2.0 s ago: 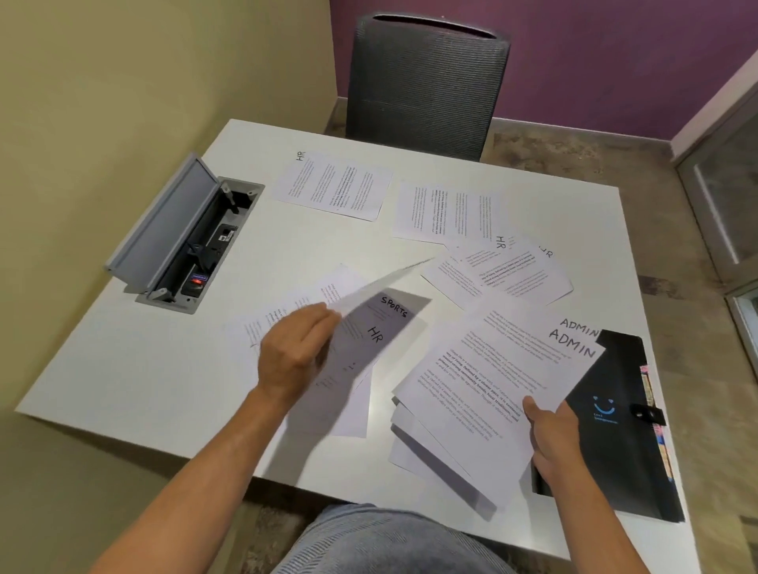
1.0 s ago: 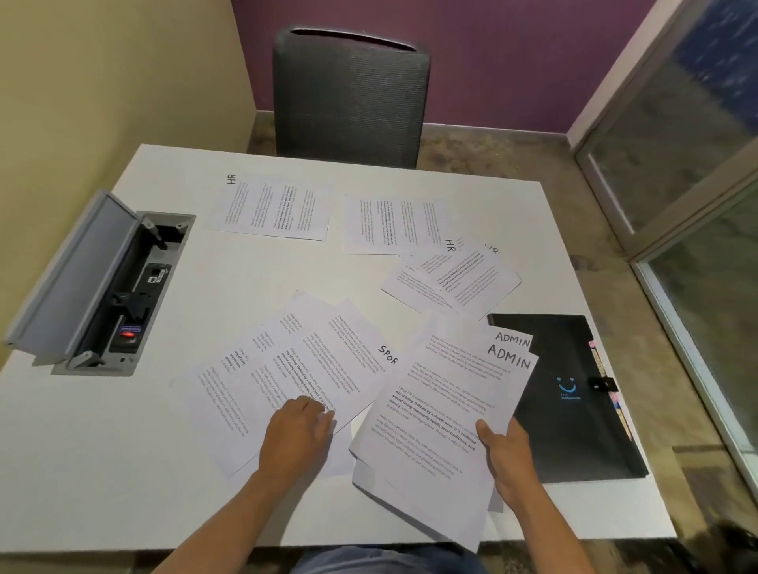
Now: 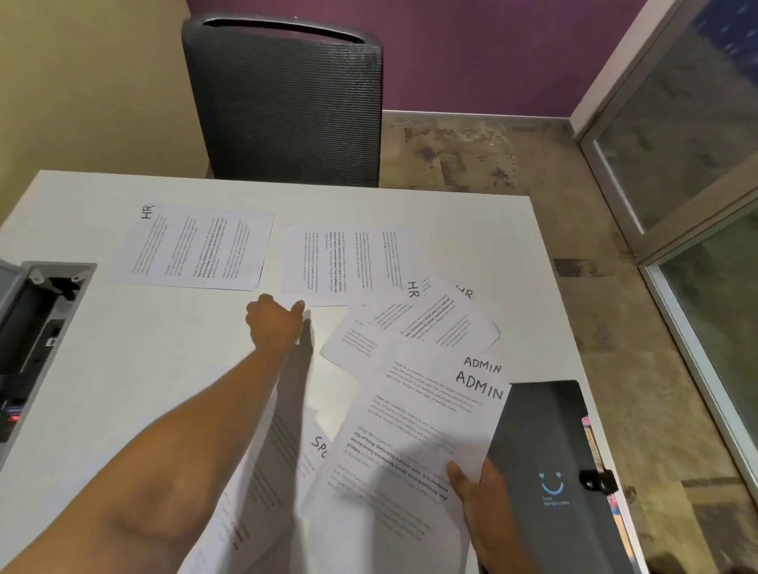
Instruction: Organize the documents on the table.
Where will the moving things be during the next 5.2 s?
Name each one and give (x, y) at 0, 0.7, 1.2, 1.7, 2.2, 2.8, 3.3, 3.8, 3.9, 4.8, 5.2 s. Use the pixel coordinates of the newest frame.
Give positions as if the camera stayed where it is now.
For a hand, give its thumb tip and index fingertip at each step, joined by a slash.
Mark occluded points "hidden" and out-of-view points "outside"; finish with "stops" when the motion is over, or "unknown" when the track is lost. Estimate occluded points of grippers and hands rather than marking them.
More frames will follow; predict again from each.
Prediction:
stack of ADMIN documents: (405, 462) (396, 439) (370, 448) (402, 457) (465, 479) (497, 493) (485, 492) (434, 538) outside (325, 563) (343, 507)
printed sheet labeled HR: (347, 263) (343, 263) (287, 338) (289, 340) (274, 338) stops
printed sheet labeled ADMIN: (417, 322) (417, 322) (417, 322) (417, 322) (417, 322) (412, 316) (421, 302) (430, 426) (424, 465) (337, 512) hidden
left hand: (302, 303)/(269, 305) (301, 297)/(272, 284) (240, 385)/(210, 367) (291, 376)/(270, 347) (408, 395)/(408, 352) (442, 383)/(427, 347) (403, 349)/(424, 328) (385, 503)/(406, 472) (373, 550)/(394, 518) (280, 540)/(271, 501) (273, 514)/(254, 482)
right hand: (449, 467)/(448, 448) (428, 465)/(437, 444) (412, 465)/(416, 441) (445, 472)/(446, 451) (509, 507)/(509, 483) (535, 516)/(541, 491) (532, 521)/(533, 494) (488, 524)/(484, 494) (486, 523)/(474, 507) (387, 536)/(375, 506) (393, 528)/(379, 495)

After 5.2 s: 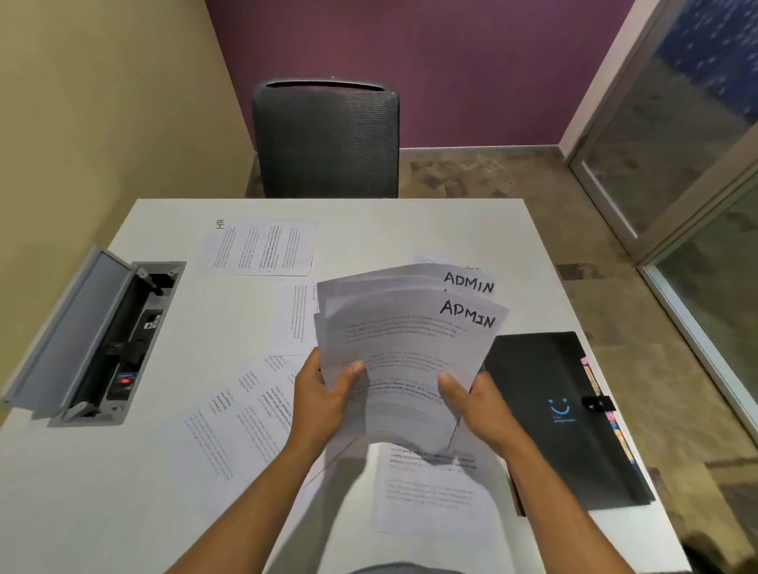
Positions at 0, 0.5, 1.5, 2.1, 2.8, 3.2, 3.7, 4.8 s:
stack of ADMIN documents: (405, 361) (409, 386) (400, 412) (409, 406) (418, 412) (416, 417) (420, 412) (407, 425)
left hand: (361, 363)/(348, 345) (368, 400)/(352, 369) (347, 378)/(333, 408) (328, 373)/(332, 387) (342, 378)/(342, 367) (352, 389)/(337, 402) (329, 371)/(317, 398) (343, 370)/(333, 398)
right hand: (439, 372)/(427, 361) (438, 403)/(450, 392) (444, 426)/(438, 406) (456, 426)/(452, 403) (460, 430)/(459, 407) (469, 442)/(458, 412) (469, 432)/(469, 414) (461, 437)/(458, 413)

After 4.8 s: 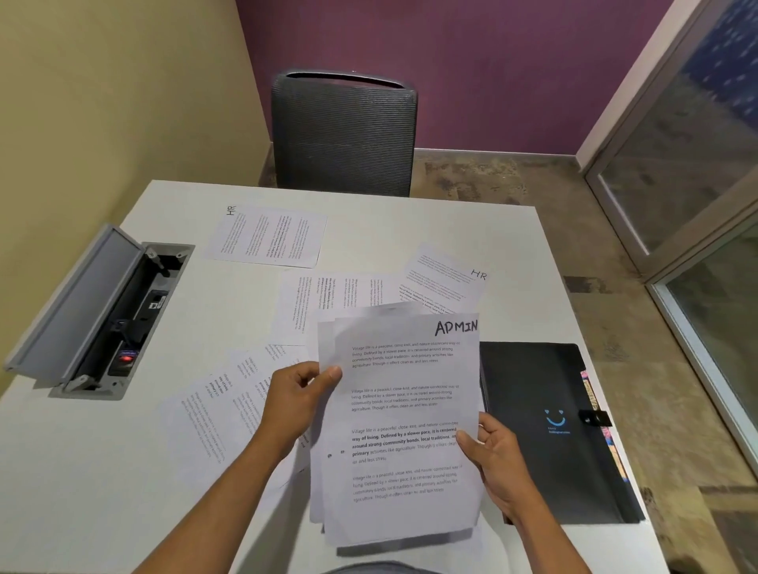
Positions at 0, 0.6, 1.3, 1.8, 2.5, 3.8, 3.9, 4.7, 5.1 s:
stack of ADMIN documents: (399, 424) (401, 427) (385, 430) (376, 420) (411, 375) (407, 403) (409, 400) (386, 366) (398, 386)
left hand: (340, 364)/(328, 392) (323, 356)/(317, 362) (329, 341)/(334, 325) (356, 370)/(346, 327) (360, 360)/(358, 324) (363, 403)/(352, 381) (366, 402)/(359, 385) (334, 385)/(326, 364) (320, 405)/(315, 386)
right hand: (452, 441)/(451, 417) (454, 446)/(454, 422) (434, 423)/(433, 417) (420, 426)/(424, 416) (448, 399)/(462, 375) (442, 418)/(453, 394) (441, 416)/(450, 394) (437, 439)/(441, 405) (454, 427)/(457, 405)

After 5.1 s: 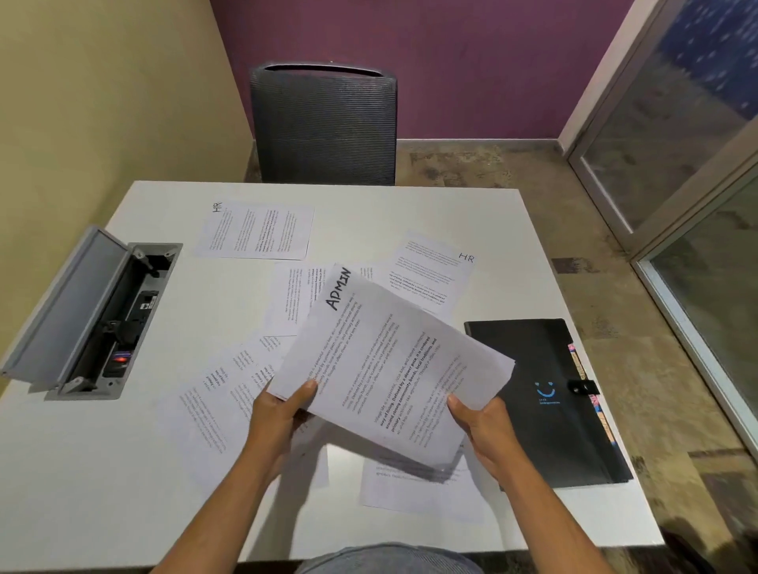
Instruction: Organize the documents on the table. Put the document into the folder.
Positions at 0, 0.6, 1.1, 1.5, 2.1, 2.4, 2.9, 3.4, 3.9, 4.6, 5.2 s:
stack of ADMIN documents: (391, 365) (390, 387) (392, 395) (402, 420) (428, 407) (458, 413) (540, 440) (554, 419) (626, 407) (708, 403) (699, 395)
black expanding folder with blue smiley: (547, 399) (547, 399) (547, 399) (547, 399) (547, 399) (547, 399) (547, 399) (547, 399) (547, 399) (521, 398) (532, 399)
left hand: (315, 387)/(310, 369) (314, 388)/(307, 381) (317, 389)/(317, 379) (308, 383)/(303, 375) (397, 410)/(386, 403) (424, 419)/(412, 391) (509, 437)/(497, 404) (498, 410)/(487, 396) (557, 401)/(561, 396) (603, 414)/(563, 375) (615, 403)/(569, 374)
right hand: (447, 401)/(449, 380) (449, 392)/(457, 372) (457, 392)/(460, 376) (472, 399)/(479, 385) (489, 444)/(500, 427) (518, 452)/(530, 433) (617, 484)/(610, 476) (631, 489)/(623, 484) (709, 477)/(700, 472) outside outside/(757, 460)

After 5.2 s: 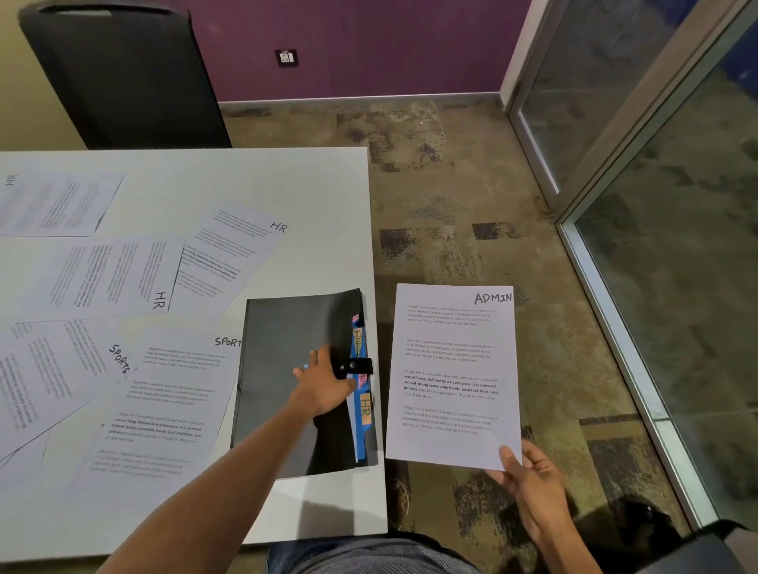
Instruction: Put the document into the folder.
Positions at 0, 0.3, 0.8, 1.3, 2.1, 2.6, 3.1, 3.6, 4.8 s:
stack of ADMIN documents: (454, 373) (450, 368) (445, 358) (437, 306) (365, 293) (383, 291) (395, 303) (405, 303) (401, 301)
black expanding folder with blue smiley: (302, 381) (302, 383) (303, 382) (270, 368) (236, 366) (241, 372) (263, 373) (264, 377) (265, 369)
left hand: (360, 386)/(336, 354) (337, 378)/(318, 341) (300, 374)/(301, 329) (217, 366)/(231, 343) (225, 379)/(199, 330) (218, 387)/(209, 325) (250, 384)/(265, 353) (261, 382)/(275, 322) (244, 371)/(250, 322)
right hand: (501, 456)/(498, 442) (498, 451)/(496, 439) (488, 441)/(488, 433) (474, 407)/(474, 395) (405, 388)/(407, 371) (414, 395)/(418, 378) (429, 410)/(432, 396) (436, 409)/(439, 396) (433, 411)/(442, 394)

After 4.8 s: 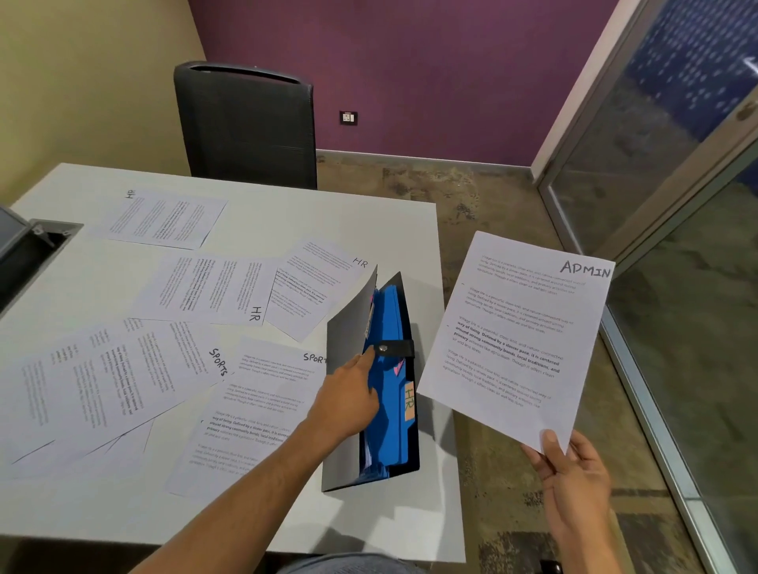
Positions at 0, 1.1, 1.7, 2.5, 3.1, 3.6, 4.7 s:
stack of ADMIN documents: (519, 337) (412, 357) (387, 375) (380, 369) (367, 369) (371, 361) hidden
black expanding folder with blue smiley: (373, 385) (358, 388) (365, 391) (365, 390) (352, 384) (355, 385) (384, 396)
left hand: (371, 382)/(377, 340) (380, 383)/(375, 333) (372, 383)/(368, 335) (361, 383)/(360, 334) (354, 383)/(353, 333) (358, 382)/(355, 333) (439, 407)/(434, 379)
right hand: (552, 435)/(555, 422) (457, 424)/(454, 392) (415, 461)/(402, 390) (369, 435)/(372, 386) (390, 392)/(381, 383) (381, 367)/(394, 342) (448, 363)/(439, 369)

